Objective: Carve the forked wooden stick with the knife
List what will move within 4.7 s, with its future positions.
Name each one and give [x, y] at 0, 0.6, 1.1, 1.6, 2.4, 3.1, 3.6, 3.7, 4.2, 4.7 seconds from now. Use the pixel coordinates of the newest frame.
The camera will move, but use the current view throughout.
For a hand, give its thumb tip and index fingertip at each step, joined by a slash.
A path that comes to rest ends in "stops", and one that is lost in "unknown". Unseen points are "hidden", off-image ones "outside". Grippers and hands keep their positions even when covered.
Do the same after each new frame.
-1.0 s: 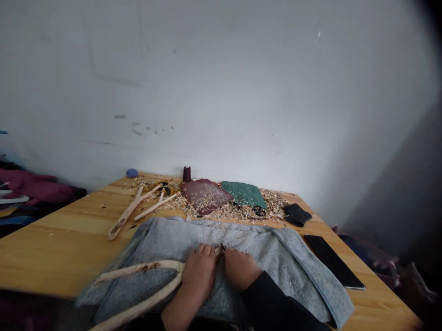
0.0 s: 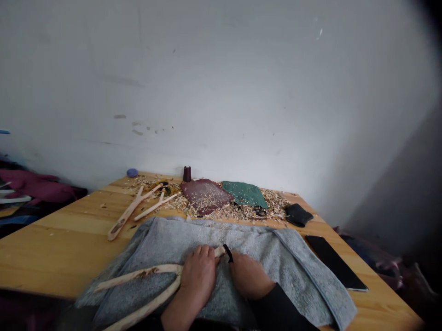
left hand: [214, 258]/[213, 258] [214, 258]/[214, 258] [211, 260]/[215, 259] [214, 259]/[215, 258] [215, 261]/[216, 258] [214, 262]/[218, 262] [214, 261]/[217, 260] [214, 261]/[217, 260] [215, 262]/[217, 263] [215, 264]/[218, 266]

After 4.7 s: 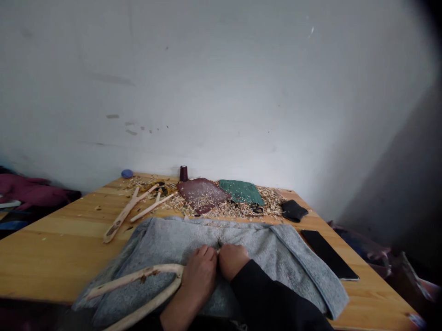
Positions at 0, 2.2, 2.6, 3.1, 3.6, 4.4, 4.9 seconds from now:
black carving knife: [221, 245] [231, 248] [230, 249] [230, 250] [229, 250] [226, 251] [223, 250]
left hand: [213, 261]/[216, 263] [213, 257]/[213, 257] [208, 258]/[212, 253] [206, 255]/[209, 250] [204, 248]/[208, 250] [212, 250]/[210, 251] [215, 252]/[213, 254]
right hand: [225, 255]/[222, 261] [233, 254]/[230, 256] [233, 257]/[232, 258] [233, 258]/[232, 259] [232, 258]/[232, 258] [231, 257]/[228, 258] [230, 260]/[227, 260]

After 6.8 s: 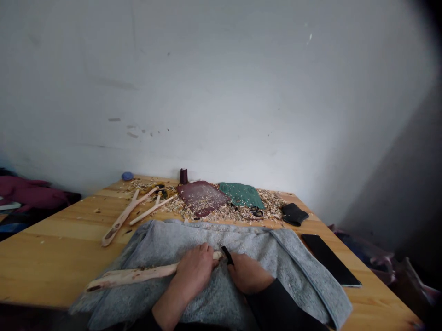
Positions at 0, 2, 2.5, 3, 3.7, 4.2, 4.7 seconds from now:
large forked wooden stick: [169, 269] [172, 260] [173, 262] [172, 264] [174, 260] [174, 267] [174, 271]
black carving knife: [229, 257] hidden [222, 250] [223, 252] [229, 257] [227, 256] hidden

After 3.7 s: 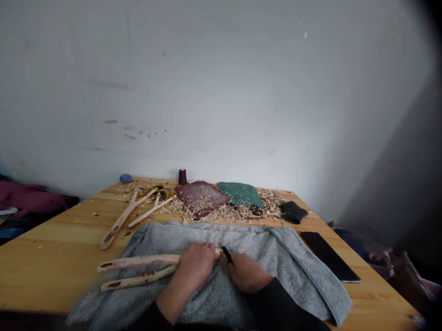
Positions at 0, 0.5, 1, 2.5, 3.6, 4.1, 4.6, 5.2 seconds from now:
large forked wooden stick: [174, 261] [174, 268] stops
black carving knife: [229, 257] [227, 255] hidden [233, 280] hidden [227, 256] stops
left hand: [215, 254]/[212, 256] [212, 256]/[212, 257] [209, 258]/[213, 257] [216, 257]/[213, 256] [214, 256]/[212, 256] [214, 256]/[212, 256] [208, 259]/[213, 258] [209, 260]/[213, 258]

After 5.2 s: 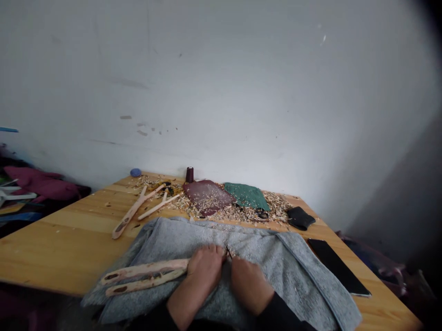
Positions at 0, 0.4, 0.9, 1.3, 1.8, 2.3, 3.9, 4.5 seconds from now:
large forked wooden stick: [180, 265] [180, 265] [180, 267] [177, 275] stops
right hand: [237, 268]/[233, 269] [226, 263]/[224, 266] [241, 259]/[238, 263] [240, 264]/[237, 268] stops

